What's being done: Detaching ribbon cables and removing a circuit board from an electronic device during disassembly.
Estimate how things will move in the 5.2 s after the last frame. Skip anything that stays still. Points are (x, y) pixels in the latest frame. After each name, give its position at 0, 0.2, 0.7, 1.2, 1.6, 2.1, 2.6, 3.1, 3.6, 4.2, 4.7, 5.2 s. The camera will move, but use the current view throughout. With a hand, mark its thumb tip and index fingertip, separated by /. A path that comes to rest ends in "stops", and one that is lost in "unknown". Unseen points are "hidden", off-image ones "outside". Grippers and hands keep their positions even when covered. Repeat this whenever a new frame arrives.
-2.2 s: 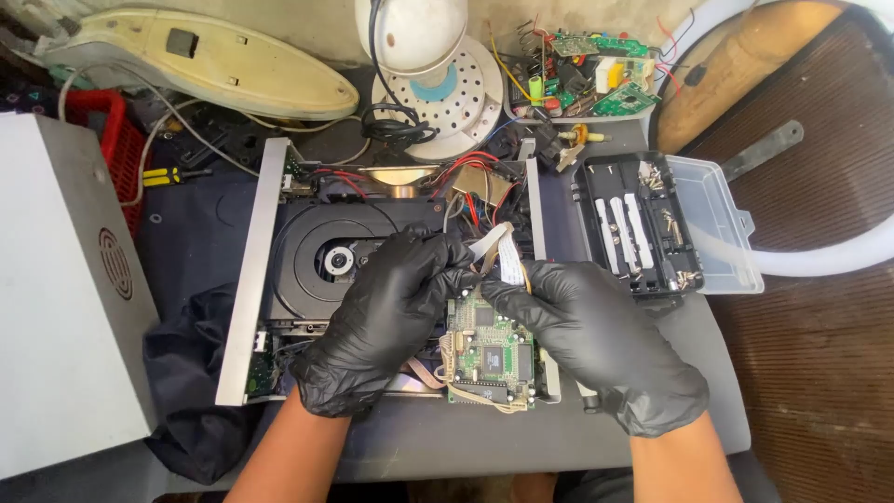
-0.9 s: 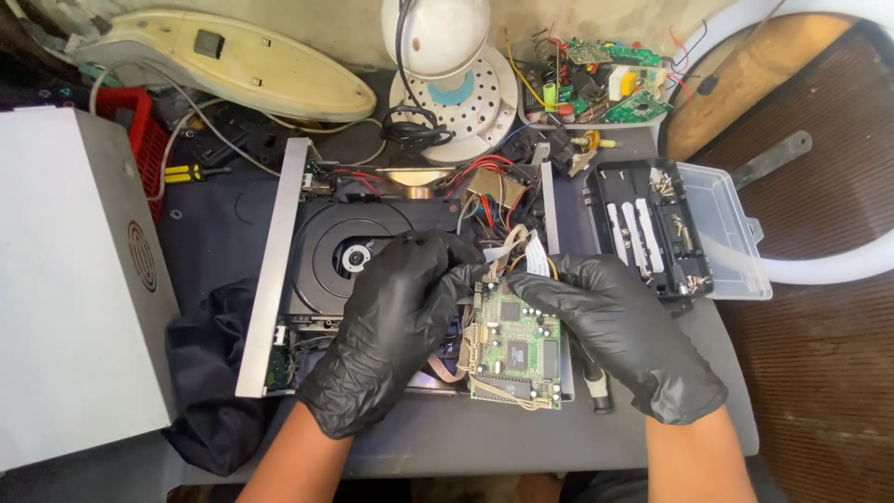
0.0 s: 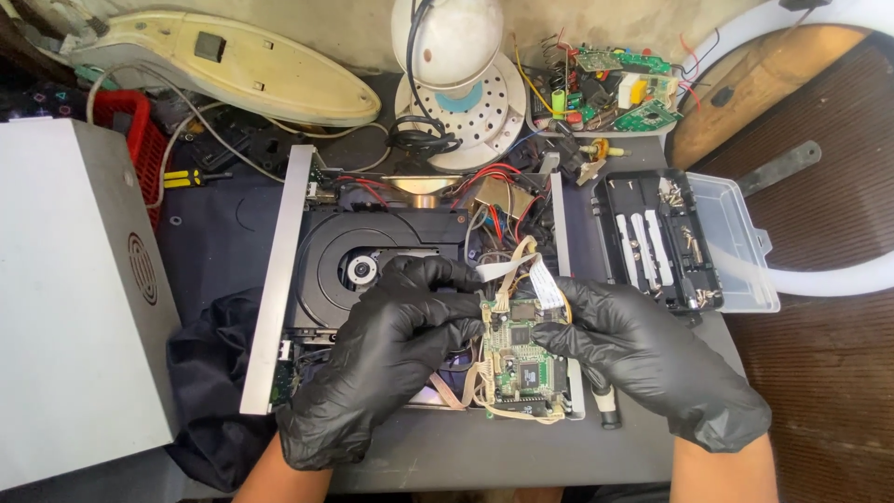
left hand: (472, 325)/(477, 316) (480, 325)/(487, 316) (439, 316)/(480, 280) (437, 306)/(483, 290) (440, 309)/(484, 288) (441, 314)/(479, 287) (438, 311)/(504, 277) (452, 296)/(491, 294) (452, 326)/(465, 278) (475, 304)/(488, 284) (475, 322)/(486, 299) (484, 374)/(476, 345)
right hand: (535, 335)/(501, 292) (533, 335)/(497, 299) (538, 336)/(502, 306) (541, 335)/(507, 301) (552, 335)/(524, 301) (561, 336)/(538, 292) (552, 334)/(523, 303) (549, 337)/(518, 310) (541, 336)/(506, 313) (546, 322)/(516, 302) stops

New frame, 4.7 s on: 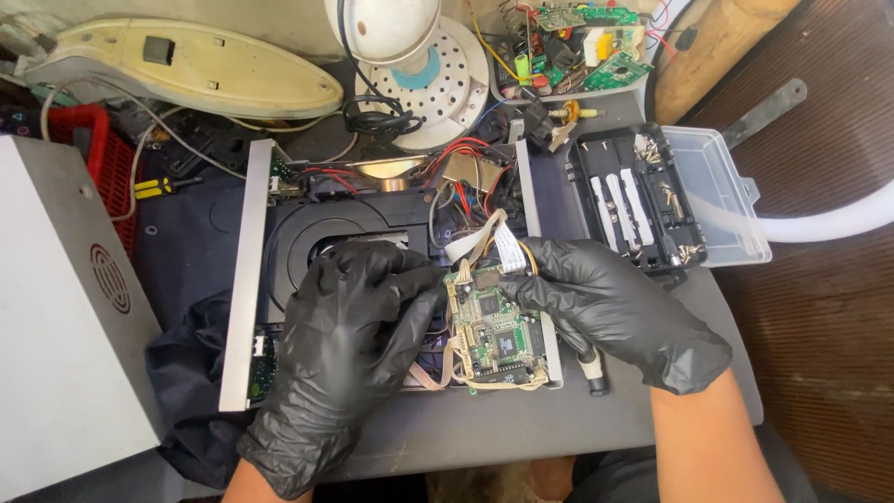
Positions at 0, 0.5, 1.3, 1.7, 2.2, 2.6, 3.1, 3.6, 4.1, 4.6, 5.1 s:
green circuit board with ribbon cables: (496, 326) (496, 334) (496, 331) (495, 330) (494, 332) (493, 333) (491, 336) (495, 346) (506, 347) (496, 339) (491, 325)
left hand: (429, 298)/(439, 274) (450, 351)/(441, 322) (448, 336)/(447, 323) (457, 340)/(451, 317) (427, 341)/(414, 370) (439, 339)/(434, 336) (446, 327)/(454, 307) (523, 303)/(505, 314) (519, 300)/(484, 324) (473, 311)/(473, 286) (412, 290)/(411, 263)
right hand: (510, 287)/(481, 277) (503, 290)/(479, 270) (522, 263)/(500, 255) (540, 279)/(518, 277) (555, 276)/(530, 247) (556, 307)/(530, 263) (538, 339)/(507, 310) (521, 352)/(492, 312) (508, 357)/(495, 326) (536, 333)/(505, 292) (535, 302)/(520, 295)

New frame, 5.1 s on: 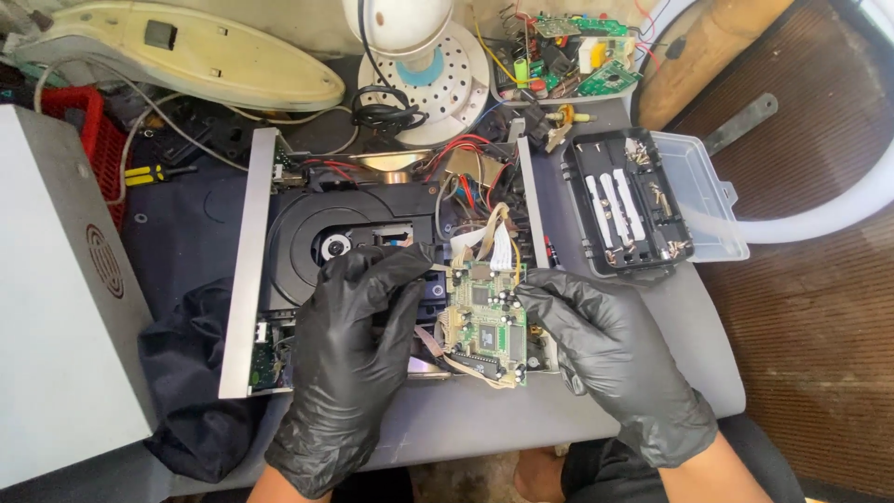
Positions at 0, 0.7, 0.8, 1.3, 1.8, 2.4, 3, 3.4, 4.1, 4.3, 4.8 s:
left hand: (412, 284)/(411, 258) (438, 268)/(449, 262) (435, 274)/(446, 263) (442, 268)/(445, 274) (453, 263)/(452, 269) (449, 264)/(451, 272) (447, 264)/(444, 271) (443, 269)/(449, 271) (447, 267)/(454, 249) (430, 269)/(444, 268) (432, 276)/(443, 261)
right hand: (530, 299)/(514, 293) (535, 308)/(514, 293) (531, 309)/(511, 291) (493, 312)/(500, 308) (489, 311)/(485, 276) (488, 311)/(492, 273) (490, 307)/(495, 280) (492, 305)/(498, 284) (490, 305)/(501, 287) (489, 304)/(494, 276) (491, 307)/(499, 275)

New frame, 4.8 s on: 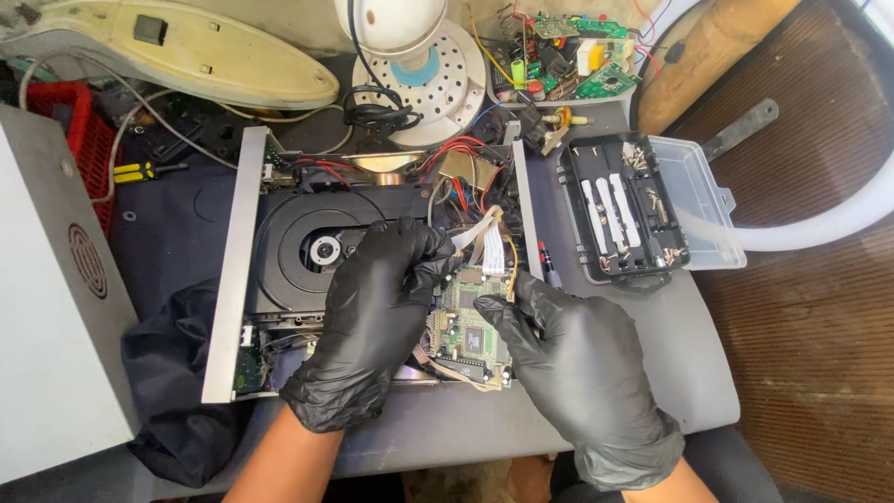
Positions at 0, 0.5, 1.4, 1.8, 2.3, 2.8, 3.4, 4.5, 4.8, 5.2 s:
left hand: (427, 272)/(440, 256) (443, 270)/(456, 261) (465, 252)/(459, 255) (447, 256)/(441, 263) (412, 268)/(444, 258) (393, 289)/(445, 245) (397, 288)/(453, 227) (396, 306)/(436, 240) (395, 307)/(436, 241) (407, 289)/(443, 214)
right hand: (486, 304)/(495, 271) (488, 304)/(499, 294) (489, 301)/(495, 278) (487, 302)/(492, 270) (487, 306)/(490, 270) (487, 302)/(495, 269) (486, 301)/(500, 271) (489, 299)/(498, 270) (488, 299)/(505, 291) (489, 301)/(507, 288)

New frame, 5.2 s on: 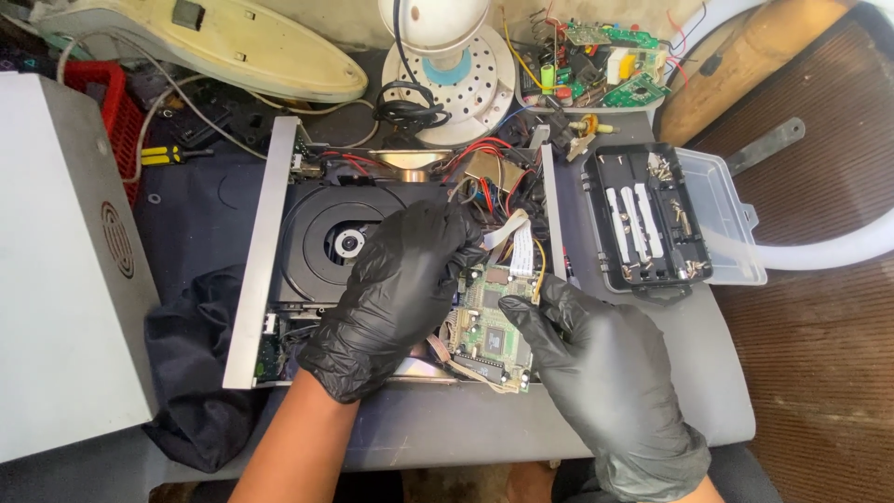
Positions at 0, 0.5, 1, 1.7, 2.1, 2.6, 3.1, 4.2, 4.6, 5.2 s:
left hand: (424, 287)/(465, 215) (417, 304)/(471, 223) (425, 292)/(472, 220) (419, 288)/(462, 238) (416, 298)/(466, 221) (419, 277)/(462, 226) (411, 288)/(452, 231) (438, 285)/(463, 262) (435, 275)/(462, 270) (438, 270)/(452, 266)

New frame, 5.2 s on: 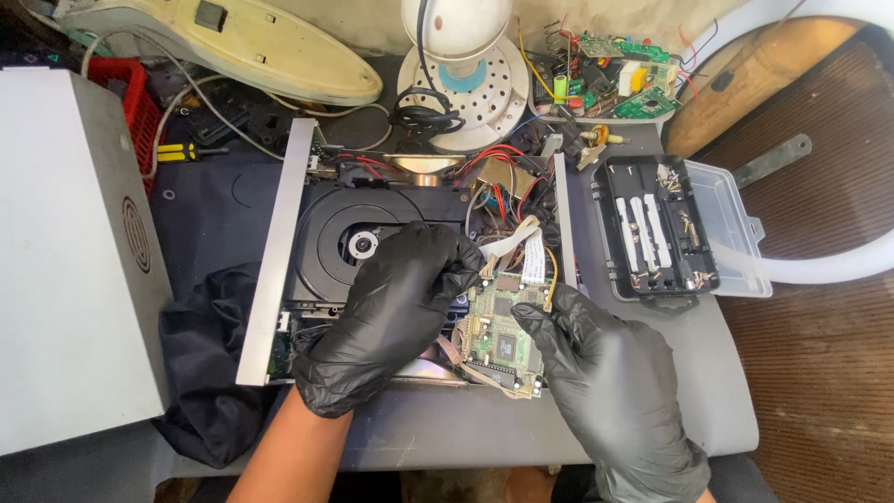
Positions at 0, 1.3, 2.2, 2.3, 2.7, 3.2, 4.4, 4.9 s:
green circuit board with ribbon cables: (504, 333) (505, 332) (504, 332) (505, 332) (504, 331) (513, 330) (538, 321) (535, 327)
left hand: (453, 272)/(467, 268) (448, 276)/(474, 266) (433, 280)/(478, 244) (443, 284)/(471, 242) (437, 278)/(474, 245) (442, 282)/(456, 238) (463, 345)/(487, 304) (505, 389)/(515, 272)
right hand: (529, 317)/(541, 307) (530, 316)/(540, 302) (529, 316)/(535, 279) (531, 316)/(536, 282) (530, 314)/(537, 272) (539, 307)/(539, 279) (572, 290)/(559, 270) (567, 284)/(548, 262)

